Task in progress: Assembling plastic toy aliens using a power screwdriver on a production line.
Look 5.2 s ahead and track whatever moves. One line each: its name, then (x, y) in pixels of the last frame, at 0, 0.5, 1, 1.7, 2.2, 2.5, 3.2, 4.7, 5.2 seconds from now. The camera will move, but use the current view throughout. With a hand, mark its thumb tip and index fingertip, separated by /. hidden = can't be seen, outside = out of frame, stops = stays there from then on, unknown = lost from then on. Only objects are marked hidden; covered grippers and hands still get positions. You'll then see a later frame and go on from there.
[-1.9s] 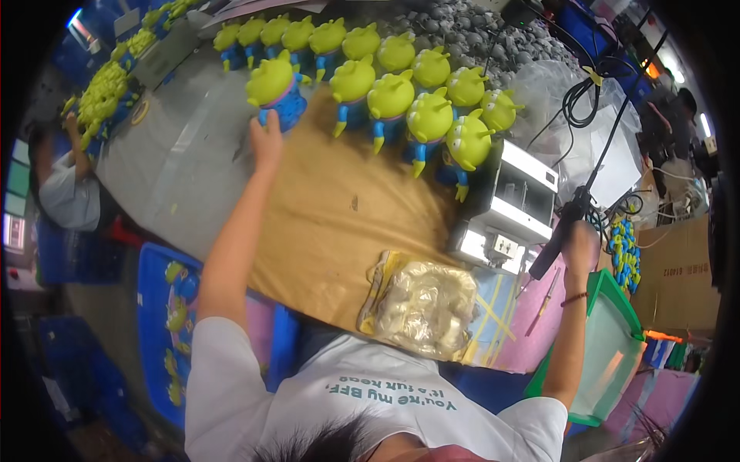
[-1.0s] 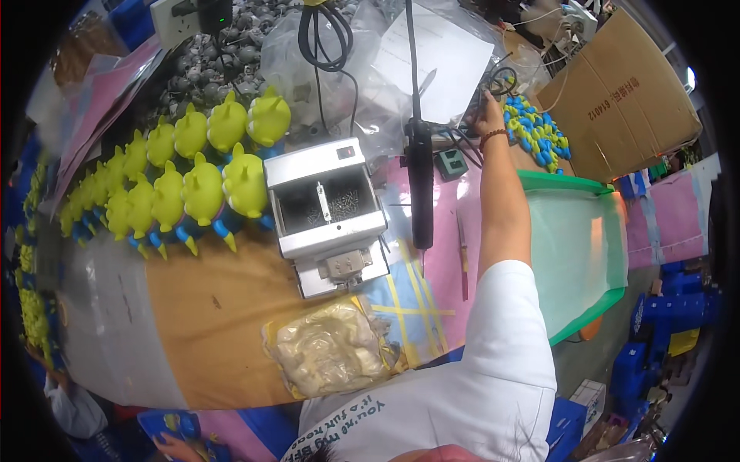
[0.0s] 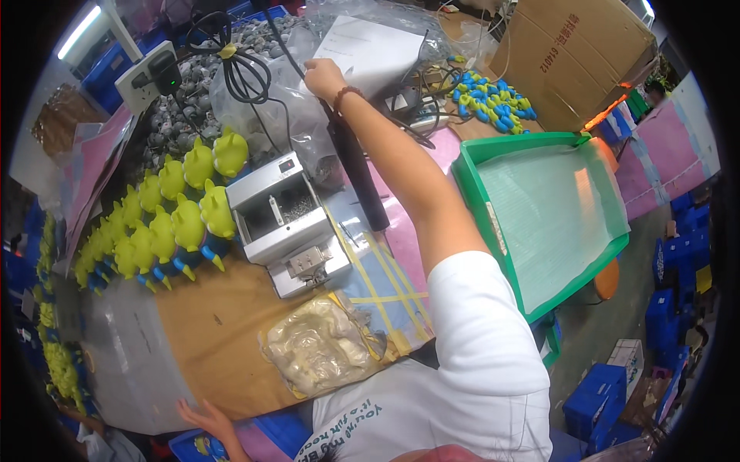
black power screwdriver: hidden (406, 98) (451, 50) (432, 96) (447, 82) outside (329, 344) (246, 335) (299, 263)
left hand: (200, 403)/(181, 401) (211, 412)/(191, 408) (208, 402)/(190, 396) (210, 398)/(192, 390) (214, 417)/(200, 409) (187, 367)/(168, 352) (337, 416)/(306, 380) outside outside
right hand: (312, 74)/(305, 69) (404, 65)/(407, 71) (467, 5)/(463, 6) (469, 134)/(476, 144) (443, 96)/(450, 100) (491, 50)/(500, 34) (335, 344)/(326, 287) (189, 247)/(170, 224) (285, 241)/(262, 189)

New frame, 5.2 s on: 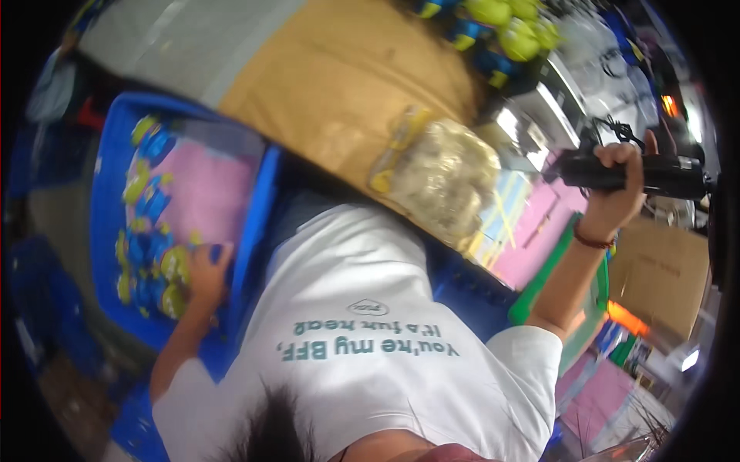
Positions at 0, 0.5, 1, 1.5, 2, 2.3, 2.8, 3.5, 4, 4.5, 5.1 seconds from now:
black power screwdriver: (630, 173) (634, 155) (621, 162) (613, 219) (587, 232) (586, 217) (584, 225) (618, 148) (600, 194) (564, 192) (568, 173)
green and blue toy alien: (208, 268) (507, 164) (516, 181) (486, 178) (479, 166) (471, 164) (474, 168) (474, 173) (462, 171) (455, 164) (456, 166)
left hand: (221, 269)/(218, 241) (448, 199)/(456, 152) (417, 227)/(440, 224) (454, 215)/(477, 209) (455, 222)/(473, 212) (454, 223)/(469, 213) (456, 220)/(474, 208) (452, 230)/(460, 225) stops
right hand: (634, 160)/(641, 133) (615, 129)/(629, 115) (611, 146)/(617, 115) (594, 209)/(620, 158) (521, 211)/(562, 183) (526, 214)/(573, 173) (536, 218)/(568, 193) (608, 128)/(610, 111) (570, 182)/(602, 127) (491, 182)/(527, 147) (491, 166)/(533, 127)

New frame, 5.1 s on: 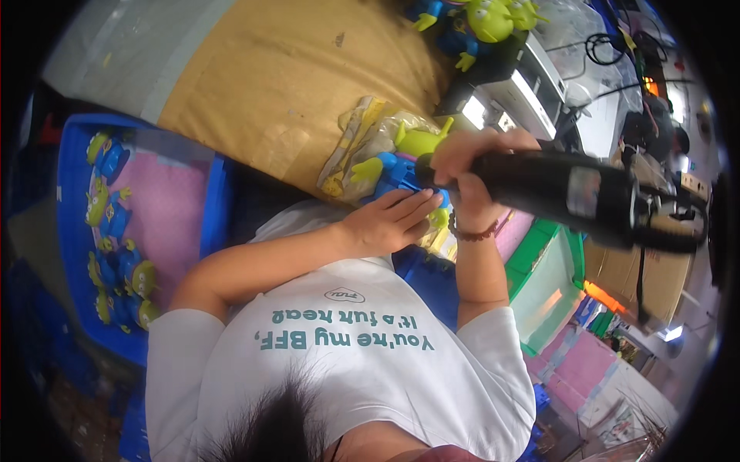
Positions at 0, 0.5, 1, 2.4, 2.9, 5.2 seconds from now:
black power screwdriver: (541, 187) (617, 150) (588, 208) (615, 214) (599, 161) (542, 221)
green and blue toy alien: (410, 165) (431, 180) (428, 181) (427, 183) (430, 183) outside
left hand: (412, 232)/(418, 221) (400, 207)/(433, 176) (397, 215)/(427, 172) (374, 209)/(408, 161) (373, 209)/(404, 158) outside
right hand: (448, 176)/(500, 130) (602, 121)/(612, 120) (567, 201)/(577, 160) (591, 195)/(616, 170) (596, 140)/(598, 116) (554, 210)/(549, 199)

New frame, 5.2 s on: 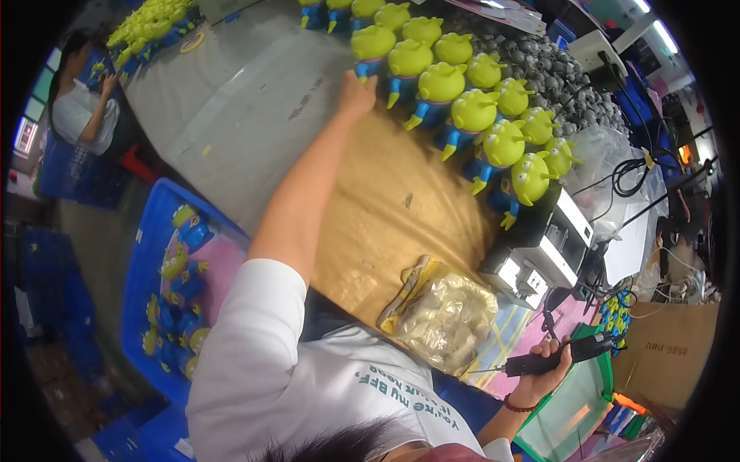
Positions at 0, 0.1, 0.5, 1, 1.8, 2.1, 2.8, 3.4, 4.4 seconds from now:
black power screwdriver: (557, 357) (554, 350) (551, 347) (541, 377) (603, 360) (617, 310) (583, 360) (539, 389) (521, 330)
green and blue toy alien: hidden hidden (205, 393) (225, 389) (271, 378) (461, 342) (457, 326) stops
left hand: (373, 81)/(353, 77) (358, 124)/(338, 101) (228, 338)/(211, 326) (239, 388)/(213, 396) (229, 374)/(267, 346) (434, 347)/(464, 341) (439, 366)/(465, 362) (446, 353)/(467, 348) (435, 348)/(458, 342)
right hand: (569, 347)/(567, 337) (568, 345)/(566, 335) (568, 334)/(561, 326) (562, 369)/(557, 358) (602, 349)/(619, 333) (607, 294)/(618, 282) (568, 354)/(593, 318) (491, 370)/(525, 357) (474, 350)/(502, 323)

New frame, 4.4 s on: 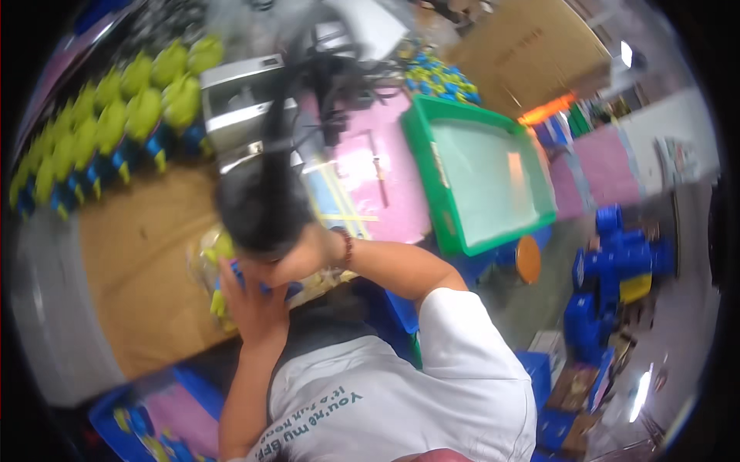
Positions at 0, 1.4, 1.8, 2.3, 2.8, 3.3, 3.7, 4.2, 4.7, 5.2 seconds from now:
black power screwdriver: (264, 202) (228, 161) (199, 227) (199, 257) (189, 260) (295, 124) (255, 94) (318, 230) (345, 309) (318, 207)
left hand: (281, 293)/(282, 268) (233, 298)/(215, 275) (236, 297)/(216, 274) (240, 297)/(217, 274) (249, 302)/(222, 275) (266, 309)/(219, 281) stops
right hand: (251, 271)/(230, 225) (203, 175)/(196, 99) (191, 269)/(174, 187) (217, 303)/(176, 238) (210, 306)/(173, 242) (269, 116)/(271, 46) (231, 106)/(235, 107) (292, 274)/(279, 177) (312, 339)/(289, 302) (306, 237)/(286, 166)

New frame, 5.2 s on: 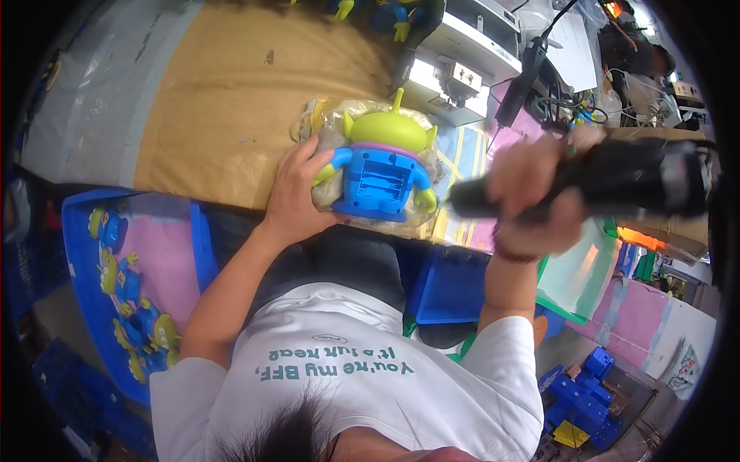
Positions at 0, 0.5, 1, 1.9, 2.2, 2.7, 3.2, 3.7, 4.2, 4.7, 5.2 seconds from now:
black power screwdriver: (584, 182) (532, 48) (521, 198) (501, 211) (613, 202) (543, 172) (534, 161) (526, 152) (529, 171) (608, 165) (548, 31)
green and blue toy alien: (383, 163) (384, 163) (383, 162) (378, 161) (372, 158) outside outside outside outside hidden hidden
green and blue toy alien: (156, 326) (156, 326) (156, 326) (156, 326) (156, 326) (156, 326) (156, 326) (156, 326) (168, 315) (138, 261) (388, 150)
left hand: (349, 210)/(330, 151) (349, 213)/(333, 153) (354, 211)/(335, 152) (348, 182)/(329, 156) (328, 147)/(325, 151) (134, 14)/(135, 22) (168, 37)/(150, 28) (152, 292)/(132, 289) (157, 303)/(140, 330) (140, 277)/(98, 260) (396, 200)/(395, 171)
right hand: (553, 194)/(576, 126) (522, 28)/(515, 20) (464, 229)/(515, 102) (393, 230)/(435, 154) (636, 211)/(634, 150) (552, 165)/(545, 148) (546, 153)/(538, 138) (541, 132)/(529, 115) (544, 152)/(533, 133) (602, 139)/(609, 115) (527, 14)/(532, 5)

